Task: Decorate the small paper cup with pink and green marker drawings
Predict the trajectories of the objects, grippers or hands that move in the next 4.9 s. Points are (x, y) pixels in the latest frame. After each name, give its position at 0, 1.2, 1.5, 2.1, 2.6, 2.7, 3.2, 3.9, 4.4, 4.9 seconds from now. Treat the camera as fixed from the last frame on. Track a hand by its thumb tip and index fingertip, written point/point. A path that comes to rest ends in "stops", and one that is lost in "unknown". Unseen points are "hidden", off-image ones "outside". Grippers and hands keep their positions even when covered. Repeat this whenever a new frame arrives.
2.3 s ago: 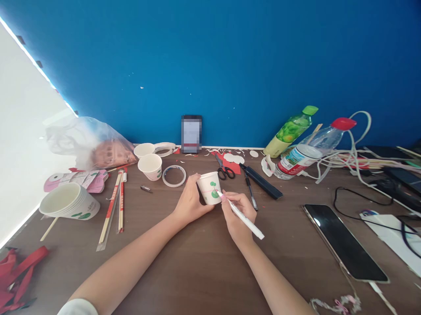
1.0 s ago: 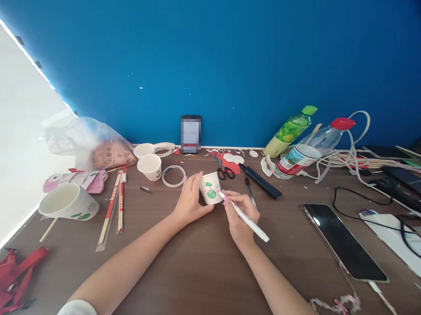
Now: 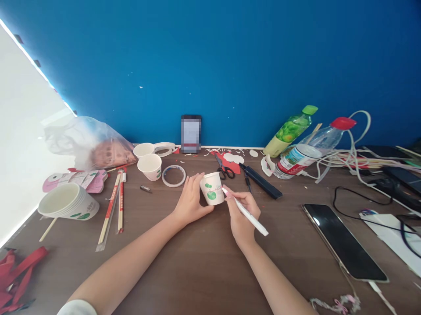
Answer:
white marker with pink tip: (246, 213) (245, 217) (248, 212) (241, 220) (237, 221) (237, 221) (237, 221) (247, 212) (251, 207) (251, 206)
right hand: (227, 192)/(231, 196) (224, 197)/(226, 199) (229, 192)/(231, 195) (222, 200)/(223, 201) (218, 203)/(220, 206) (218, 203)/(219, 206) (221, 201)/(221, 203) (229, 193)/(230, 191) (234, 190)/(230, 193) (238, 193)/(233, 195)

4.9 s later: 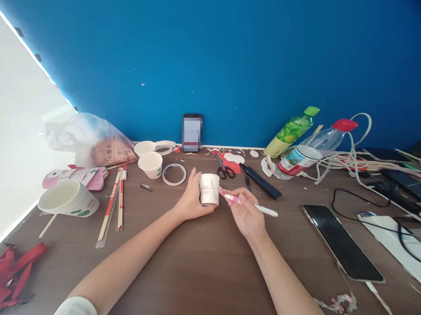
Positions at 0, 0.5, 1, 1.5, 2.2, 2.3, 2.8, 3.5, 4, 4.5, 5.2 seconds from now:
left hand: (215, 207)/(202, 171) (216, 209)/(208, 179) (217, 211)/(210, 177) stops
right hand: (239, 193)/(234, 195) (236, 190)/(235, 194) (230, 191)/(234, 204) (230, 190)/(235, 204) (229, 191)/(234, 204) (229, 191)/(234, 204) (228, 191)/(234, 206) (228, 192)/(235, 206) (228, 193)/(235, 208) (228, 194)/(235, 208) (228, 198)/(234, 210)

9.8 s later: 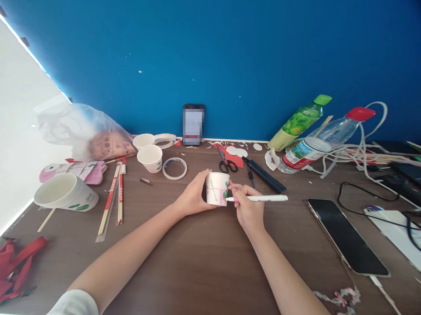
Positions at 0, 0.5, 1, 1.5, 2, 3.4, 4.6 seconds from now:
right hand: (232, 189)/(238, 202) (231, 192)/(238, 205) (231, 194)/(238, 205) (236, 181)/(240, 195) (234, 183)/(241, 198) (232, 184)/(241, 199) (228, 186)/(242, 200)

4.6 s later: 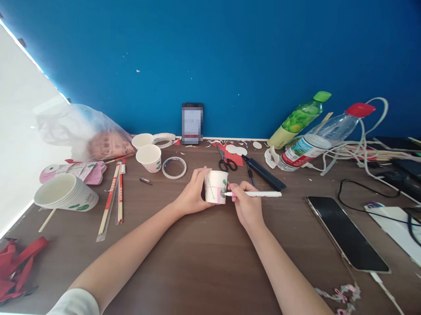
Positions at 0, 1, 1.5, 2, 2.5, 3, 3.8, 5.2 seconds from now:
right hand: (228, 185)/(242, 198) (225, 185)/(241, 200) (237, 179)/(240, 198) (229, 187)/(235, 191) (229, 186)/(237, 193) (229, 188)/(237, 195) (229, 189)/(237, 196) (227, 192)/(236, 199)

